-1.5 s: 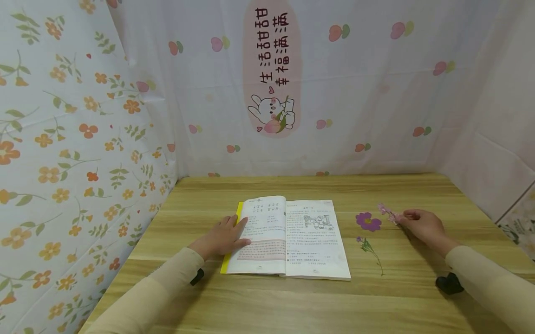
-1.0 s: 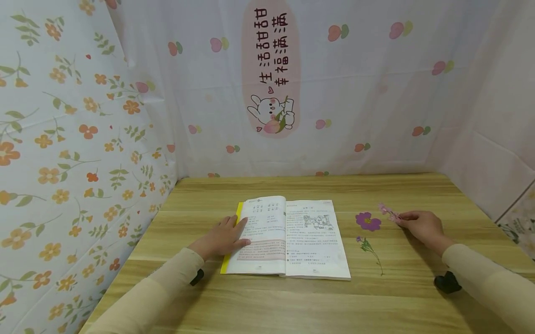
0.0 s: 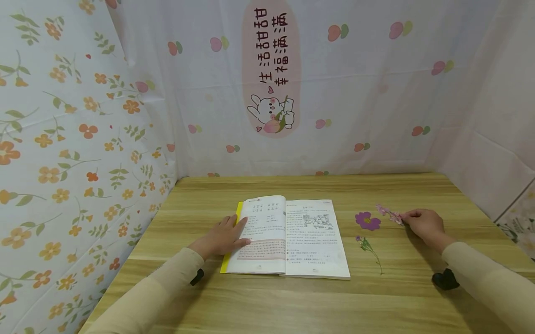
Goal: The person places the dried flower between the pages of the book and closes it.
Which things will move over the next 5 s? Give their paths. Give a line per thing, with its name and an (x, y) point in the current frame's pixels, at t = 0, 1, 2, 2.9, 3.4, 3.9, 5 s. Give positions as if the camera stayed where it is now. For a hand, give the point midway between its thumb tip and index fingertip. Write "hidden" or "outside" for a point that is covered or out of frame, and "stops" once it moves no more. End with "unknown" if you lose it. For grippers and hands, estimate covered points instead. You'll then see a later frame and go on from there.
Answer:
pink dried flower sprig: (391, 214) (390, 213) (391, 214) (396, 211) (393, 220) (393, 220) (357, 205)
right hand: (408, 218) (402, 217) (405, 219) (408, 217) (405, 220) (405, 221) (362, 208)

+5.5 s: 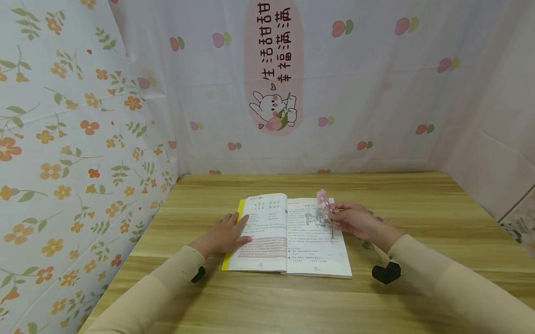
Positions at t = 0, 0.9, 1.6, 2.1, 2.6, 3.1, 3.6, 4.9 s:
pink dried flower sprig: (326, 208) (298, 218) (295, 223) stops
right hand: (333, 213) (302, 220) (300, 225) (305, 223) (319, 210) (323, 205) (325, 206) (337, 195)

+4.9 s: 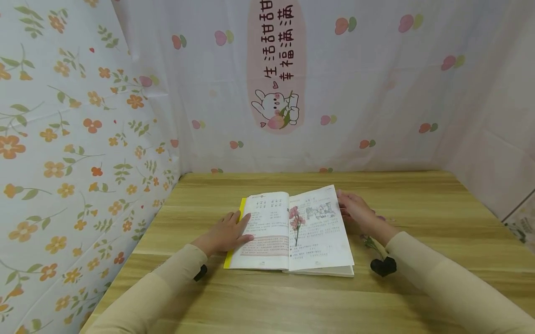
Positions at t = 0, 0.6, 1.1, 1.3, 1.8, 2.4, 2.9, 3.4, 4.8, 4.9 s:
left hand: (254, 227) (255, 227) (255, 227) (252, 227) (250, 226) (248, 214) (257, 226) stops
right hand: (340, 194) (319, 204) (288, 225) (281, 236) (276, 250) (275, 255) (273, 256) (278, 252) (377, 239) (378, 240)

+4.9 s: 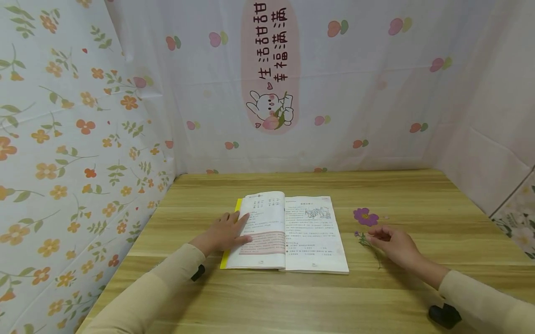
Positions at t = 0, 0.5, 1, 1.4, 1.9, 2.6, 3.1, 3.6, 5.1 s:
small purple flower with green stem: (366, 242) (366, 241) (365, 241) (366, 241) (364, 238) (346, 230) (326, 225) (307, 221) (294, 224)
right hand: (371, 238) (369, 241) (369, 242) (372, 239) (370, 235) (350, 227) (330, 223) (311, 220) (296, 222)

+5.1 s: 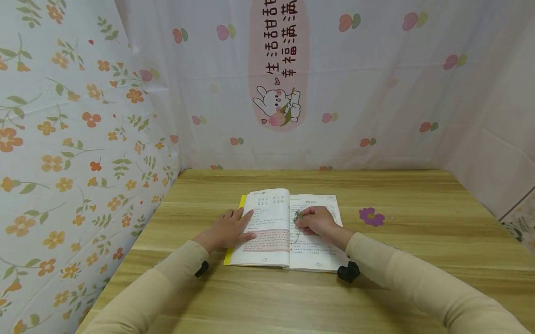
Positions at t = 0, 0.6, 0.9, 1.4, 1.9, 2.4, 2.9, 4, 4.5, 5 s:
right hand: (301, 220) (311, 216) (317, 209) (325, 201) (327, 200) (329, 198) (335, 192) (309, 203) (285, 229) (275, 242)

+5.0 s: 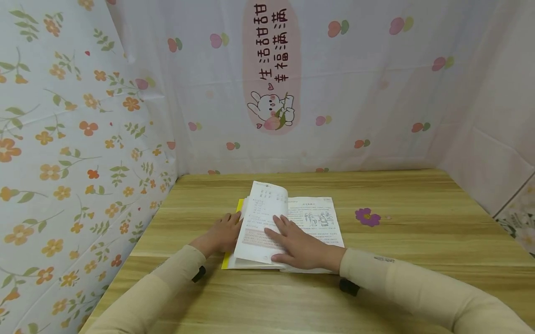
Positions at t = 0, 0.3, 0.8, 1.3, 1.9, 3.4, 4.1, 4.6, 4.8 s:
left hand: (250, 230) (248, 226) (245, 220) (253, 222) unknown
right hand: (271, 244) (268, 249) (268, 255) unknown

